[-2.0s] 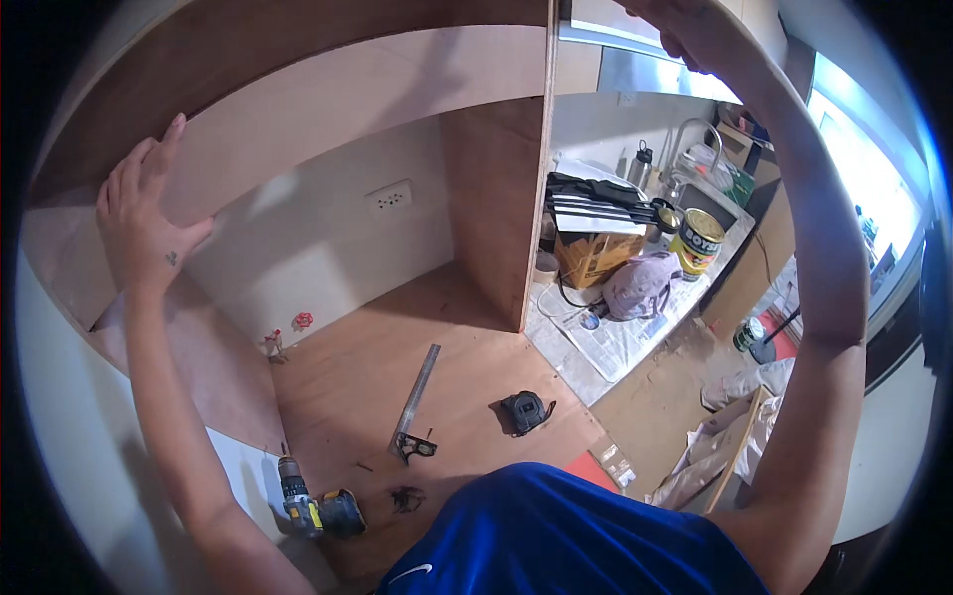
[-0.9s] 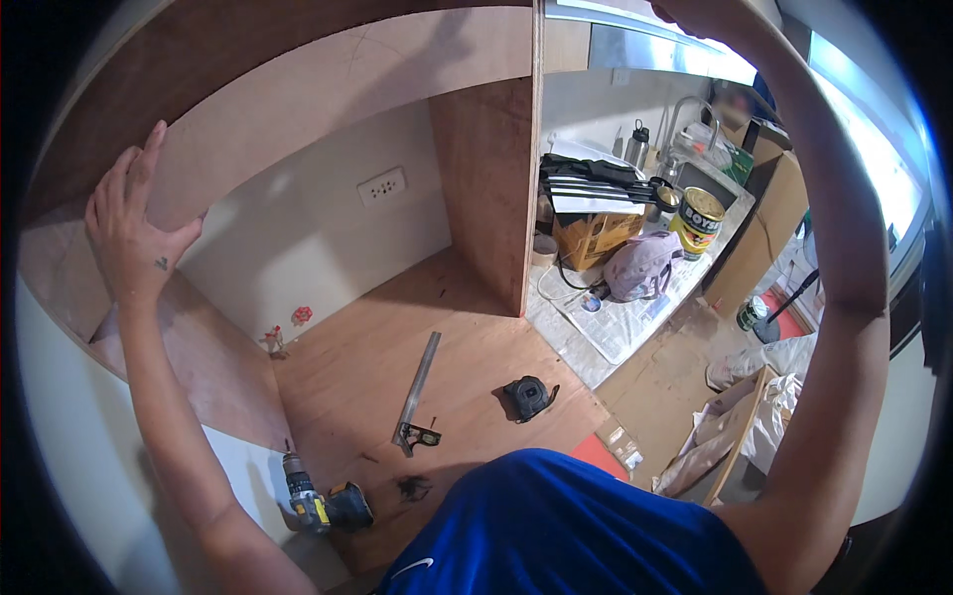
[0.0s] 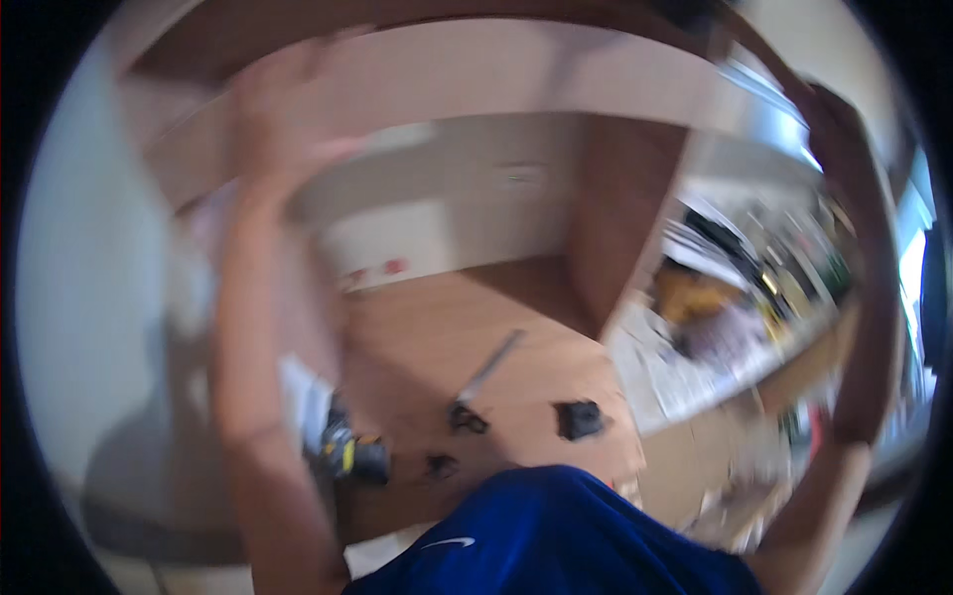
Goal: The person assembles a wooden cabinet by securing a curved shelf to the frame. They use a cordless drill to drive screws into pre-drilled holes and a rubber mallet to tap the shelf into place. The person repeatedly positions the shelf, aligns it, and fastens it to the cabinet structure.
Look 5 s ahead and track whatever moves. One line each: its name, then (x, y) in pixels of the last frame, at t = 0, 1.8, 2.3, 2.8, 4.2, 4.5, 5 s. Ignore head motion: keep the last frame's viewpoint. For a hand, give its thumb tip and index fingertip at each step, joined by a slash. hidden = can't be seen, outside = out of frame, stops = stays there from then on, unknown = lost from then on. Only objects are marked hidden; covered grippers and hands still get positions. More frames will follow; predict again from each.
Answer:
long plywood strip: (476, 68) (379, 91) (417, 88) (401, 87) (482, 52) (490, 56) (477, 60)
left hand: (343, 126)/(327, 47) (388, 117)/(375, 24) (386, 139)/(379, 31) (375, 127)/(362, 33) (313, 114)/(332, 30) (321, 116)/(342, 35) (322, 115)/(347, 34)

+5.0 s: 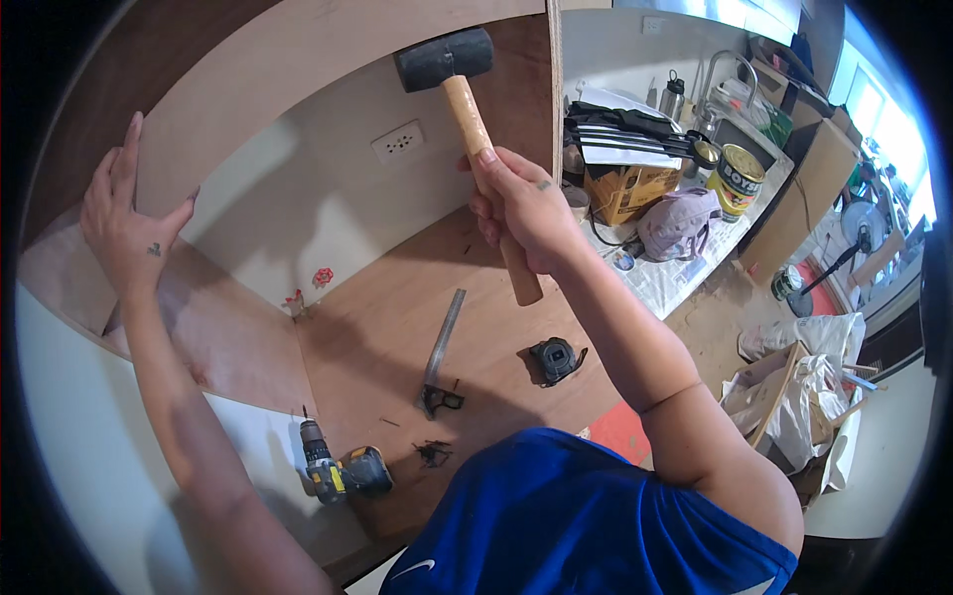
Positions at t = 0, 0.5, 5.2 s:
rubber mallet with wooden handle: (474, 128) (475, 160) (395, 416)
right hand: (484, 152)/(461, 172) (503, 197)/(487, 214) (312, 388)/(306, 396)

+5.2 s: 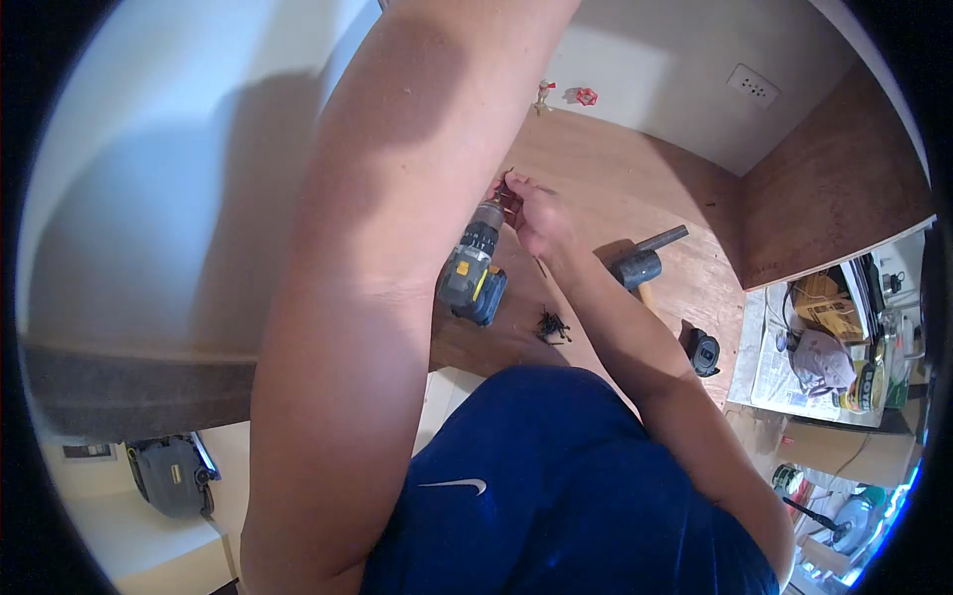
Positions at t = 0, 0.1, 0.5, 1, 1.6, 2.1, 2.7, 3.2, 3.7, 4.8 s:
black and yellow cordless drill: (472, 275) (472, 275) (472, 275) (472, 275) (473, 266) (606, 289) (687, 291) hidden hidden hidden
right hand: (511, 178)/(500, 180) (510, 178)/(498, 181) (509, 179)/(496, 185) (492, 292)/(490, 247) (457, 303)/(468, 254) (607, 255)/(590, 261) (672, 268)/(676, 271) unknown

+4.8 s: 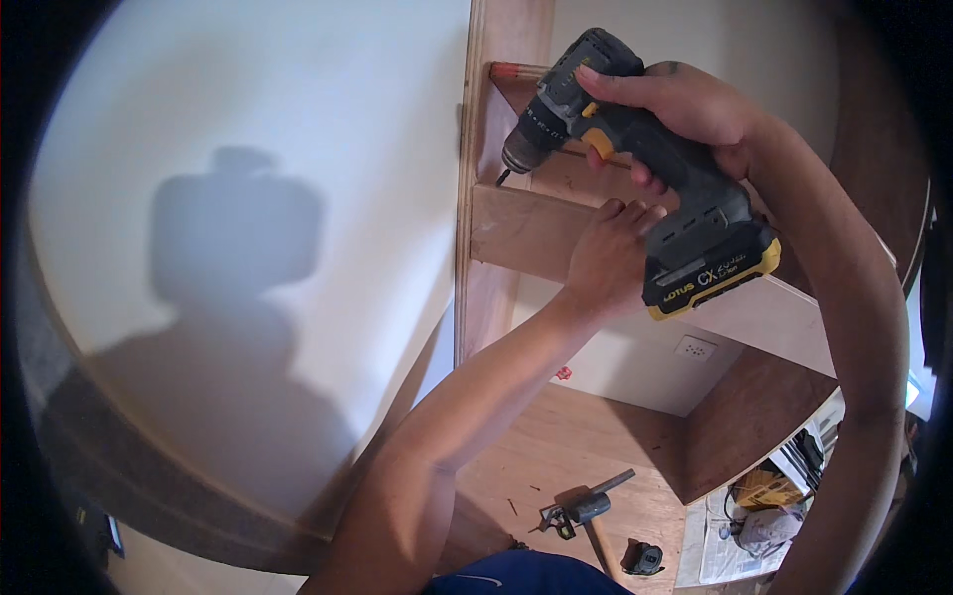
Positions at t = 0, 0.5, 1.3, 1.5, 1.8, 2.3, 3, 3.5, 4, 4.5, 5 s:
long plywood strip: (655, 268) (651, 265) (701, 307) (726, 397) (649, 506) (597, 557) (617, 571) (613, 586) stops
black and yellow cordless drill: (640, 149) (632, 142) (769, 469) (770, 516) (767, 564) (757, 554) (731, 556) (600, 579) (576, 570) (577, 571) (559, 572)
left hand: (695, 300)/(676, 226) (696, 309)/(684, 227) (633, 251)/(626, 222) (674, 363)/(673, 322) (622, 491)/(611, 465) (548, 561)/(530, 546) (604, 573)/(593, 562) (587, 575)/(589, 567) (584, 571)/(586, 562) (589, 574)/(592, 568) (587, 571)/(591, 560)
right hand: (578, 77)/(597, 137) (554, 72)/(584, 126) unknown

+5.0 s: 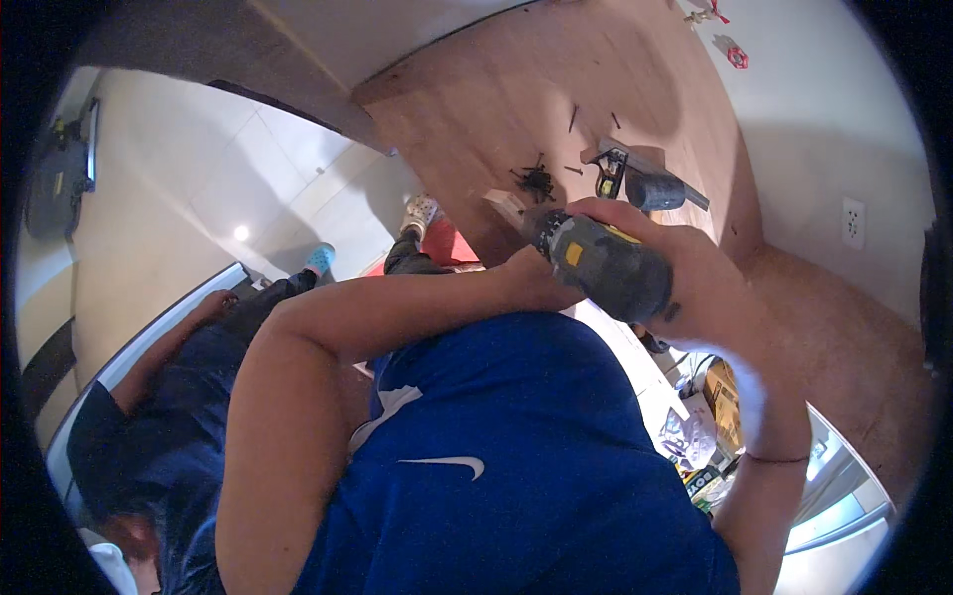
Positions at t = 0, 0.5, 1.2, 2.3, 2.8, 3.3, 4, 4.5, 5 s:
black and yellow cordless drill: (605, 268) (597, 250) (593, 253) (617, 255) (619, 251) (616, 256) (601, 250) (609, 236) (612, 233)
left hand: (596, 284)/(611, 273) (591, 281)/(594, 275) (597, 284)/(610, 268) (593, 277)/(597, 269) (593, 280)/(594, 275) (591, 281)/(595, 275) (592, 286)/(595, 281) (590, 287)/(589, 280) (589, 284)/(587, 280)
right hand: (619, 302)/(582, 217) (620, 284)/(572, 205) (611, 286)/(569, 209) (618, 293)/(602, 206) (617, 290)/(604, 203) (616, 292)/(594, 211) (618, 289)/(566, 205) (623, 265)/(571, 190) (628, 263)/(578, 191)

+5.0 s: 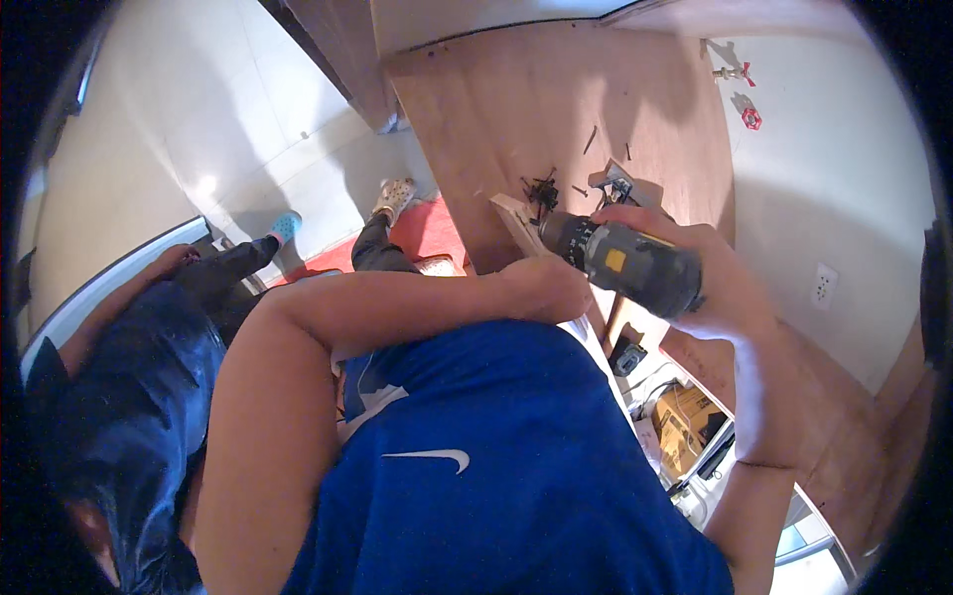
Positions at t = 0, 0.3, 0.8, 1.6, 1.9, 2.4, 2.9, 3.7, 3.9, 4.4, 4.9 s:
long plywood strip: (587, 330) (584, 329) (581, 325) (582, 326) (577, 326) (574, 333) (565, 345) (586, 368) (589, 374) (730, 406) (634, 411)
black and yellow cordless drill: (628, 263) (629, 273) (629, 271) (631, 260) (626, 258) (619, 268) (604, 281) (627, 484) (608, 506) (612, 548) (626, 536)
left hand: (573, 302)/(570, 297) (569, 298)/(567, 292) (561, 297)/(560, 291) (563, 303)/(560, 297) (559, 301)/(555, 295) (556, 299)/(556, 284) (540, 300)/(545, 275) (565, 351)/(598, 331) (578, 362)/(610, 356) (665, 416)/(739, 414) (640, 412)/(704, 372)
right hand: (636, 293)/(607, 219) (631, 308)/(611, 234) (622, 300)/(612, 233) (626, 289)/(610, 225) (631, 285)/(609, 222) (613, 298)/(609, 230) (594, 324)/(608, 255) (606, 480)/(657, 475) (589, 505)/(630, 503) (606, 548)/(629, 551) (615, 535)/(643, 533)

